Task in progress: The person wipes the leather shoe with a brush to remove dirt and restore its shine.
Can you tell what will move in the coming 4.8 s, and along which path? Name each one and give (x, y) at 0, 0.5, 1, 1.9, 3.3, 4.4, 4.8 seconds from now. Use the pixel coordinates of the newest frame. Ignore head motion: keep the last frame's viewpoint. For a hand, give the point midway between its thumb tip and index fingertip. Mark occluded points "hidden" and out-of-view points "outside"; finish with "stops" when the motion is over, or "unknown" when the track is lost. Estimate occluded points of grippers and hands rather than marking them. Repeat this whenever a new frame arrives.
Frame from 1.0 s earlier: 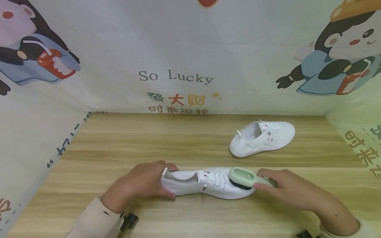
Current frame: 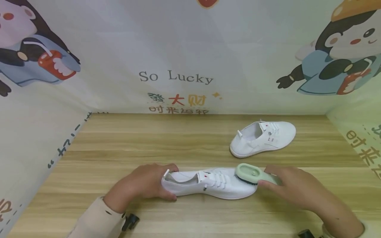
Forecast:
light green shoe brush: (260, 176) (257, 181) (251, 177) (255, 175) (250, 179) (267, 180) (266, 187)
right hand: (249, 175) (249, 182) (243, 175) (246, 174) (242, 178) (259, 178) (259, 186)

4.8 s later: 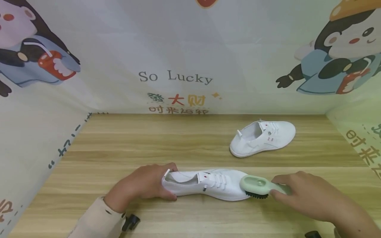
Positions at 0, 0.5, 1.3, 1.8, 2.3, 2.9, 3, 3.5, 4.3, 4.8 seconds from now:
light green shoe brush: (266, 187) (255, 185) (257, 173) (264, 175) (267, 172) (265, 181) (262, 182) (251, 173) (262, 174) (262, 178)
right hand: (259, 185) (247, 185) (249, 175) (255, 175) (258, 172) (256, 182) (252, 182) (242, 170) (253, 172) (252, 178)

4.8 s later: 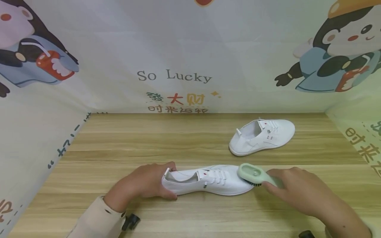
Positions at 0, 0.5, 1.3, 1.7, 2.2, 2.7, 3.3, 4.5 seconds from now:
light green shoe brush: (261, 177) (251, 174) (250, 171) (253, 170) (258, 172) (258, 176) (251, 177) (261, 176)
right hand: (251, 177) (241, 173) (242, 173) (246, 173) (248, 172) (251, 178) (245, 179) (255, 183)

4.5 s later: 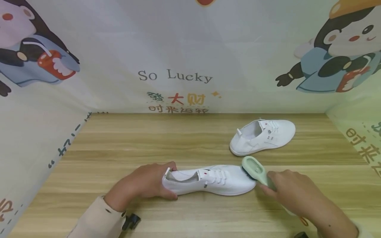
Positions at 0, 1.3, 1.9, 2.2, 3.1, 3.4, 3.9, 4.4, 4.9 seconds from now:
light green shoe brush: (262, 176) (254, 179) (255, 171) (257, 167) (256, 166) (259, 164) (257, 168) (257, 170) (254, 171)
left hand: (173, 183) (174, 182) (175, 175) (175, 169) (179, 164) (178, 165) (175, 164) (174, 160) (175, 161)
right hand: (256, 183) (248, 186) (248, 175) (250, 171) (248, 166) (251, 166) (249, 172) stops

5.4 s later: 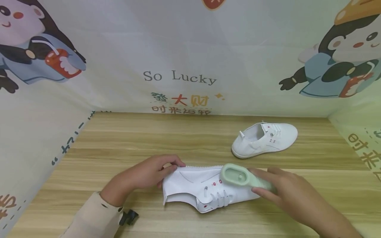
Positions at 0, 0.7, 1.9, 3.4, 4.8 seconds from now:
light green shoe brush: (247, 178) (242, 177) (210, 184) (226, 181) (221, 181)
right hand: (242, 176) (239, 174) (213, 183) (227, 179) (222, 178)

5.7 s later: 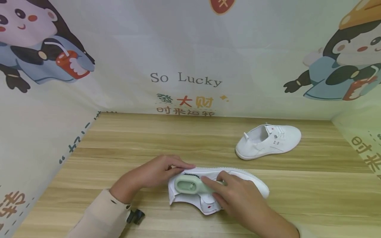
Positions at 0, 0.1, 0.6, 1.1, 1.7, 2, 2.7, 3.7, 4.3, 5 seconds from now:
light green shoe brush: (200, 185) (200, 185) (212, 185) (230, 180) (241, 179) (245, 178) (243, 178) (232, 179) (217, 183) (201, 185)
right hand: (203, 182) (203, 182) (215, 181) (231, 178) (243, 175) (245, 175) (243, 174) (233, 175) (218, 180) (205, 181)

